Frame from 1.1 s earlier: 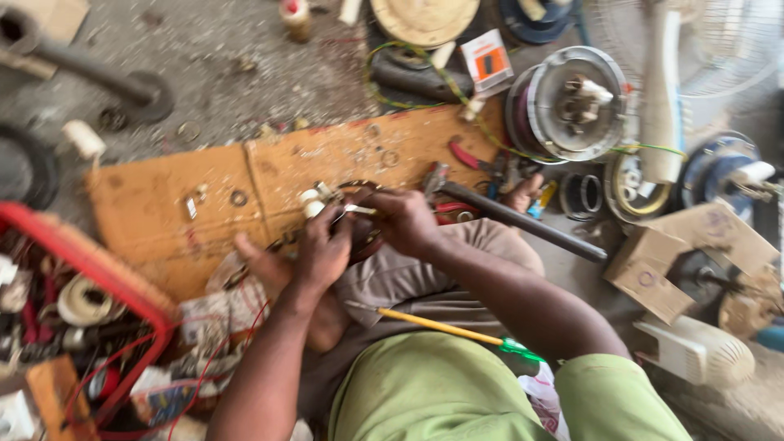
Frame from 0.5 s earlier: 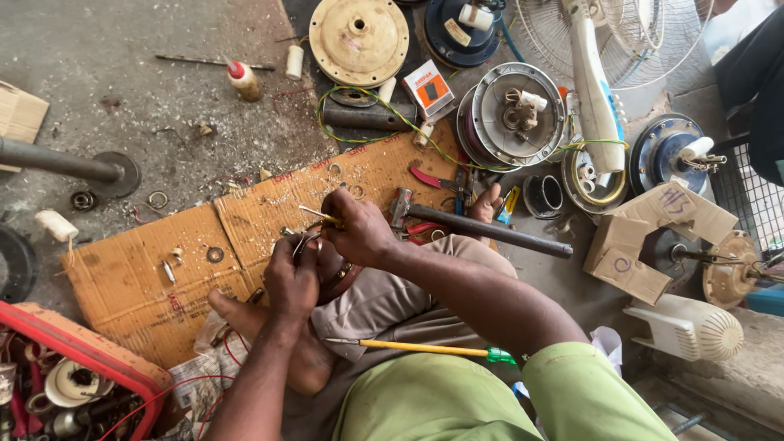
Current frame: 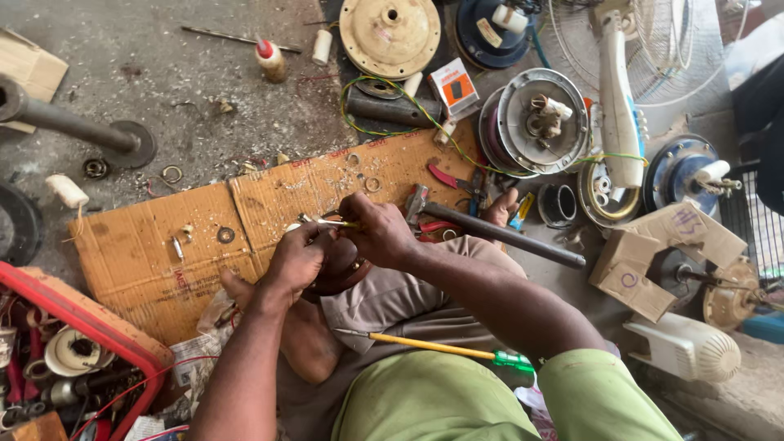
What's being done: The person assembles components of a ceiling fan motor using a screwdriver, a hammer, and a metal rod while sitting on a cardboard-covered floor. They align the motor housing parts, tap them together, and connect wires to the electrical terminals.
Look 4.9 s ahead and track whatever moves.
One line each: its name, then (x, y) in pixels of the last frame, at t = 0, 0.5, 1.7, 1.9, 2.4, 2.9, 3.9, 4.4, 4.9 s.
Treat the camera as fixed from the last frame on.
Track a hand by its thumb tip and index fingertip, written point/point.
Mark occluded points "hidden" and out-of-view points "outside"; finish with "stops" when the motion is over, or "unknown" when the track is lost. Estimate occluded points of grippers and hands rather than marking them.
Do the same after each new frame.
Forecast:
brown fan motor housing: (336, 260) (358, 250) (355, 249) (359, 249) (357, 250) (342, 256) (334, 262) (344, 257) (346, 252)
small yellow screwdriver: (339, 223) (364, 192) (341, 243) (361, 210) (356, 213) (332, 236) (413, 174) (429, 200) (429, 200)
red-handled wire cutter: (450, 179) (450, 179) (450, 179) (450, 179) (450, 179) (450, 179) (458, 181) (462, 182) (570, 228)
left hand: (332, 236)/(337, 231) (341, 236)/(341, 228) (343, 244)/(345, 234) (341, 239)/(345, 232) (338, 238)/(341, 230) (327, 249)/(332, 232) (308, 252)/(306, 243) (307, 243)/(313, 243) (303, 235)/(310, 234)
right hand: (343, 231)/(347, 211) (371, 224)/(365, 212) (362, 237)/(356, 226) (361, 232)/(360, 242) (362, 235)/(364, 238) (335, 251)/(336, 231) (422, 193)/(425, 179) (474, 198)/(476, 183) (596, 221)/(586, 199)

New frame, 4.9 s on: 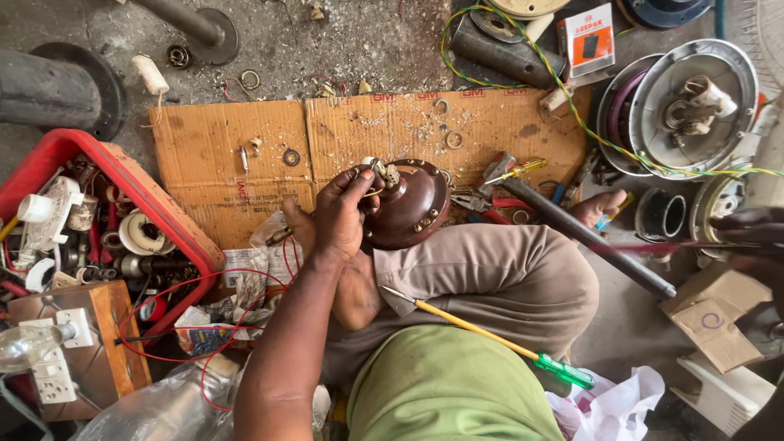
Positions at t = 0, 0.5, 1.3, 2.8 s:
brown fan motor housing: (405, 205) (362, 193) (367, 198) (381, 211)
red-handled wire cutter: (668, 247) (504, 281) (551, 307) (551, 307)
left hand: (367, 176)/(373, 176) (329, 168)/(337, 173) (340, 157)/(347, 161) unknown
right hand: (704, 249)/(702, 219) (537, 272)/(533, 249) (347, 163)/(351, 168) (380, 159)/(371, 120)

